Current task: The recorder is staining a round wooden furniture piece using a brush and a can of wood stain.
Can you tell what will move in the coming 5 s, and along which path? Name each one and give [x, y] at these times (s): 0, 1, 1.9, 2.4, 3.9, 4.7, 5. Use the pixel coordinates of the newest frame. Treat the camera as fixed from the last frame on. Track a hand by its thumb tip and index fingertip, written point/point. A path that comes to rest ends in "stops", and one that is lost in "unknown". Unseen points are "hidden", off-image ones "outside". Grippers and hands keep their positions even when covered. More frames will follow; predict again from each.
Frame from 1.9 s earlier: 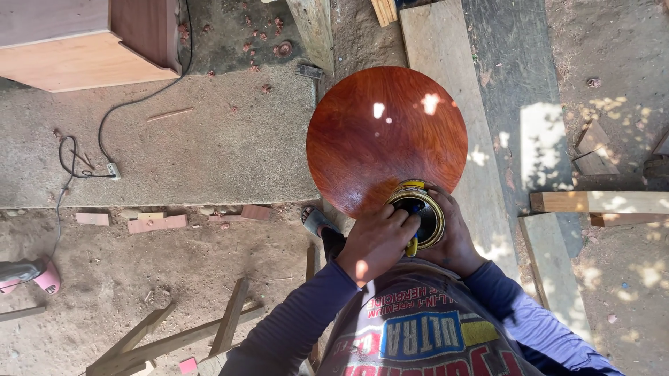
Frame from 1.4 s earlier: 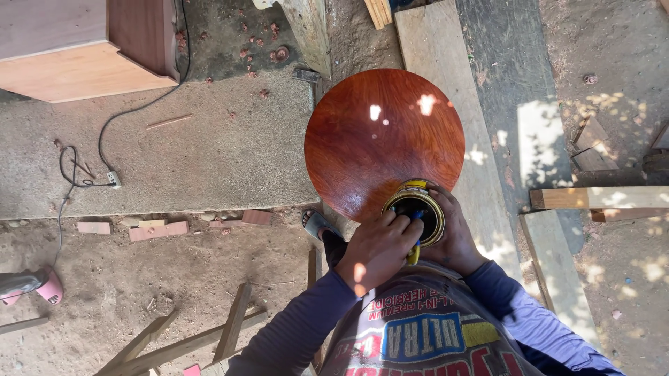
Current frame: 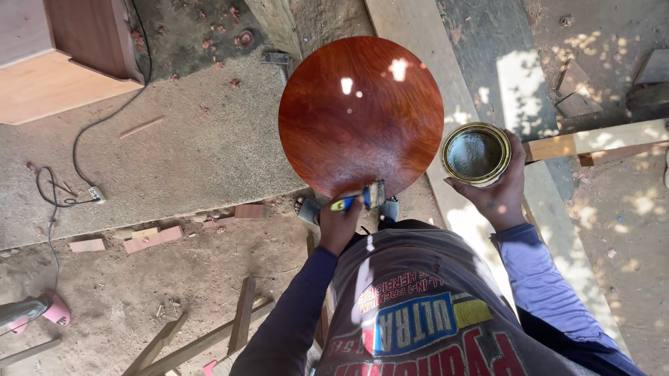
blue and yellow paintbrush: [359, 200] [382, 187] [346, 189] [389, 181] [337, 191] [372, 182] [373, 177]
open can of wood stain: [476, 155] [484, 153] [478, 150] [483, 151] [486, 164] [493, 149] [502, 153]
left hand: [361, 199]/[359, 194] [386, 189]/[384, 183] [350, 189]/[347, 183] [394, 184]/[392, 178] [343, 191]/[340, 184] [377, 184]/[373, 178] [377, 176]/[374, 171]
right hand: [449, 183]/[506, 133] [455, 178]/[516, 136] [450, 177]/[508, 133] [453, 178]/[511, 133] [456, 187]/[513, 148] [468, 171]/[520, 127] [471, 174]/[528, 134]

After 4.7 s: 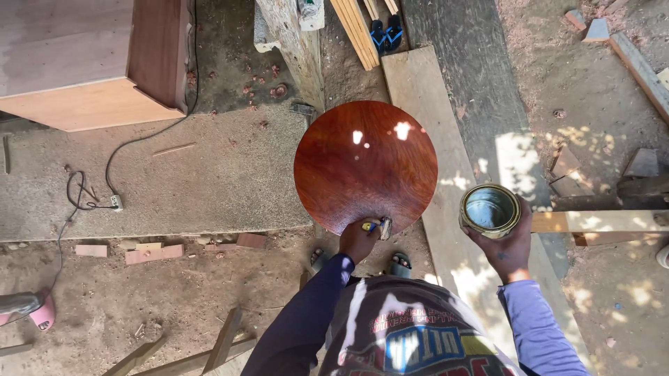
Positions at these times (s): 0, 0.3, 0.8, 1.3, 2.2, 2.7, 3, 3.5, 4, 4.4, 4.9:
blue and yellow paintbrush: [376, 227] [378, 222] [377, 219] [367, 219] [375, 220] [352, 219] [374, 222] [353, 238] [374, 227] [351, 239] [365, 230]
open can of wood stain: [489, 211] [497, 215] [495, 220] [490, 216] [489, 216] [488, 217] [486, 214] [485, 217] [482, 217] [482, 217] [472, 215]
left hand: [380, 229]/[378, 223] [381, 222]/[379, 217] [383, 222]/[381, 214] [372, 219]/[370, 214] [380, 218]/[377, 216] [356, 218]/[354, 215] [377, 219]/[373, 217] [358, 239]/[351, 234] [379, 226]/[374, 222] [354, 240]/[349, 235] [369, 229]/[365, 224]
right hand: [466, 228]/[515, 195] [468, 231]/[521, 202] [469, 238]/[518, 208] [463, 233]/[515, 201] [465, 236]/[510, 203] [463, 240]/[510, 204] [462, 239]/[509, 201] [459, 240]/[509, 203] [458, 238]/[509, 203] [457, 239]/[505, 202] [450, 236]/[495, 199]

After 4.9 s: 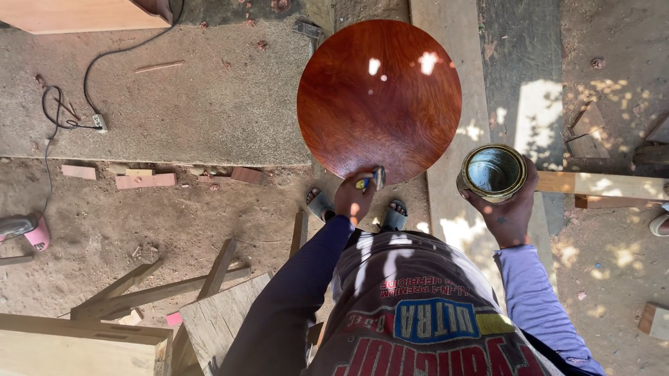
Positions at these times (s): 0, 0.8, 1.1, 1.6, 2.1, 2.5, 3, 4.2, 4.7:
blue and yellow paintbrush: [370, 182] [388, 185] [392, 183] [318, 168] [375, 175] [404, 196] [373, 150] [368, 172] [368, 174]
left hand: [374, 180]/[370, 175] [397, 199]/[393, 187] [400, 189]/[396, 176] [322, 169]/[320, 166] [383, 195]/[381, 178] [404, 207]/[405, 202] [377, 156]/[378, 154] [373, 173]/[370, 168] [374, 188]/[371, 174]

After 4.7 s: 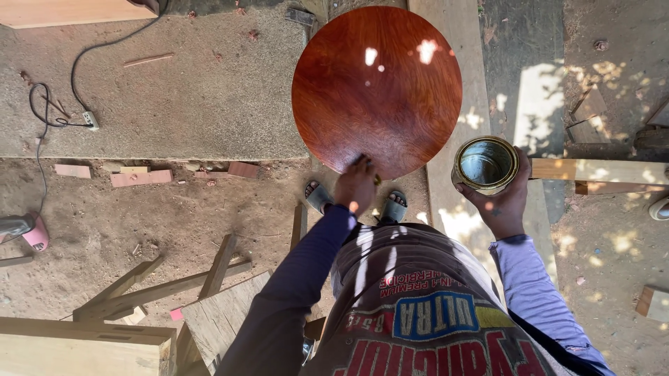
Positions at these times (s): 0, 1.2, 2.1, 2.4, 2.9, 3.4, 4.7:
blue and yellow paintbrush: [368, 169] [346, 164] [334, 136] [367, 177] [369, 172] [379, 177] [359, 177]
open can of wood stain: [485, 165] [475, 166] [437, 174] [415, 171] [400, 165] [394, 170] [404, 179]
left hand: [375, 183]/[372, 169] [353, 172]/[354, 161] [336, 142]/[337, 131] [374, 183]/[378, 169] [371, 181]/[376, 166] [383, 182]/[387, 170] [363, 184]/[369, 174]
right hand: [458, 186]/[514, 149] [449, 188]/[500, 149] [416, 200]/[470, 154] [399, 200]/[443, 153] [380, 191]/[434, 147] [376, 200]/[420, 147] [388, 204]/[432, 161]

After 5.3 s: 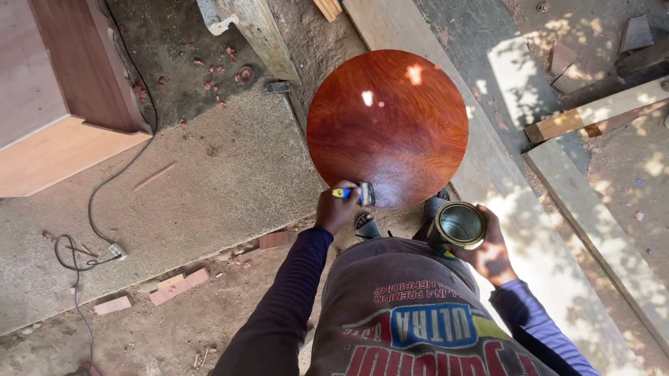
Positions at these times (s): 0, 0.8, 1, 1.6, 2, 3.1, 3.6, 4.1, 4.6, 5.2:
blue and yellow paintbrush: [353, 194] [327, 186] [326, 177] [330, 175] [356, 175] [327, 161] [322, 178] [334, 186] [311, 188] [311, 191]
open can of wood stain: [457, 227] [459, 212] [464, 200] [470, 190] [470, 188] [470, 189] [471, 180] [472, 178] [454, 189] [436, 197]
left hand: [358, 188]/[355, 188] [333, 187]/[329, 183] [332, 177]/[328, 178] [335, 174]/[331, 171] [362, 171]/[360, 174] [331, 158]/[329, 161] [325, 175]/[321, 175] [338, 183]/[332, 184] [320, 186]/[316, 188] [313, 190]/[311, 186]
right hand: [446, 249]/[477, 205] [488, 198]/[470, 192] [454, 216]/[486, 182] [452, 215]/[497, 170] [453, 214]/[496, 168] [453, 213]/[496, 168] [458, 208]/[494, 157] [465, 206]/[490, 150] [446, 217]/[474, 165] [424, 222]/[459, 172]

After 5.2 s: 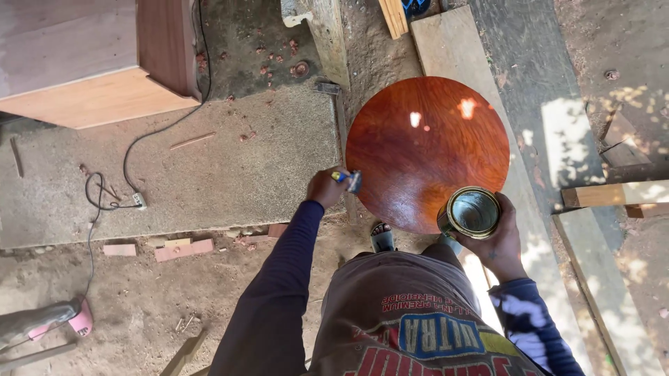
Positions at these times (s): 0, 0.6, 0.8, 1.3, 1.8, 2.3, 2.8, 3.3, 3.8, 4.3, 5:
blue and yellow paintbrush: [347, 180] [381, 181] [362, 164] [347, 140] [378, 185] [336, 135] [369, 176] [344, 153] [368, 206] [346, 175] [372, 178]
open can of wood stain: [470, 213] [473, 214] [472, 215] [469, 215] [462, 214] [462, 220] [463, 221] [461, 222] [458, 219] stops
left hand: [349, 179]/[347, 175] [387, 184]/[385, 180] [367, 165]/[365, 163] [349, 141]/[345, 144] [379, 189]/[377, 186] [341, 137]/[338, 135] [371, 178]/[369, 174] [347, 152]/[345, 153] [370, 207]/[369, 205] [350, 177]/[348, 178] [377, 181]/[375, 181]
right hand: [452, 234]/[500, 195] [450, 233]/[499, 200] [450, 235]/[499, 200] [448, 236]/[497, 200] [442, 234]/[489, 196] [442, 241]/[489, 205] [444, 239]/[489, 204] [442, 242]/[484, 204] [442, 239]/[482, 200] stops

